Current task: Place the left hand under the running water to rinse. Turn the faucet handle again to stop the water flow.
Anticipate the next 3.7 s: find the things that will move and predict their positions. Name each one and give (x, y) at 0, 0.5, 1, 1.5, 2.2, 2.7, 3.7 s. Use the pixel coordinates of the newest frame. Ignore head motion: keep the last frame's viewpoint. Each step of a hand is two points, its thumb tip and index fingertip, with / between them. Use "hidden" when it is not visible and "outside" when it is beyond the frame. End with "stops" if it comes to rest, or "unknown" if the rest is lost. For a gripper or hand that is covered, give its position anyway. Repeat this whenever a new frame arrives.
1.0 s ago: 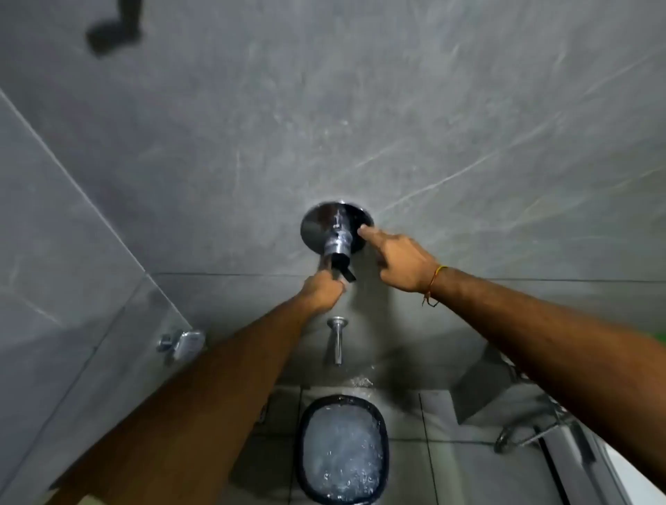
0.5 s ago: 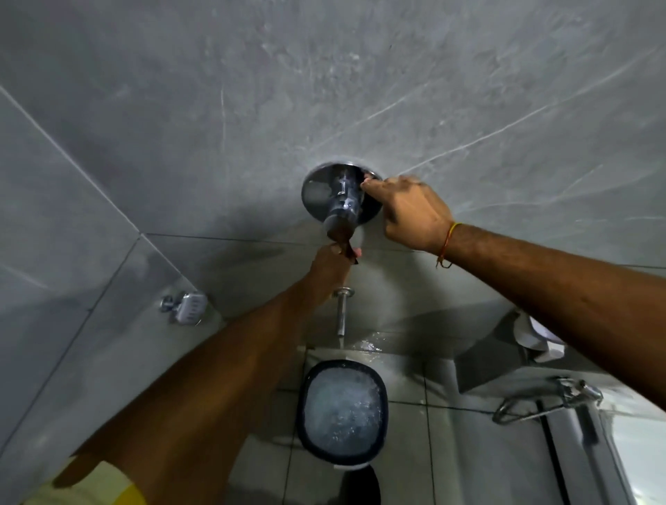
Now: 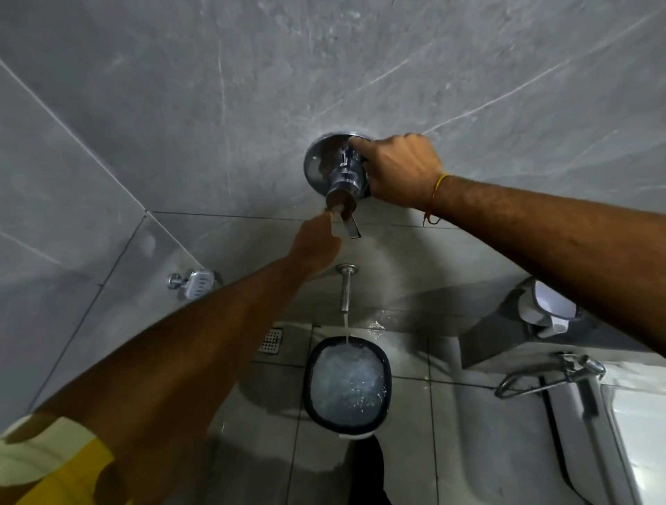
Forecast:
left hand: (331, 237)/(331, 219) (345, 243)/(326, 207) (343, 245)/(323, 207) (344, 248)/(326, 210) (343, 248)/(322, 211) (343, 248)/(323, 209) (314, 248)/(293, 215)
right hand: (363, 168)/(353, 141) (352, 181)/(340, 152) (364, 183)/(341, 153) (363, 186)/(339, 152) (353, 194)/(339, 147) (360, 177)/(347, 151) (360, 161)/(370, 165)

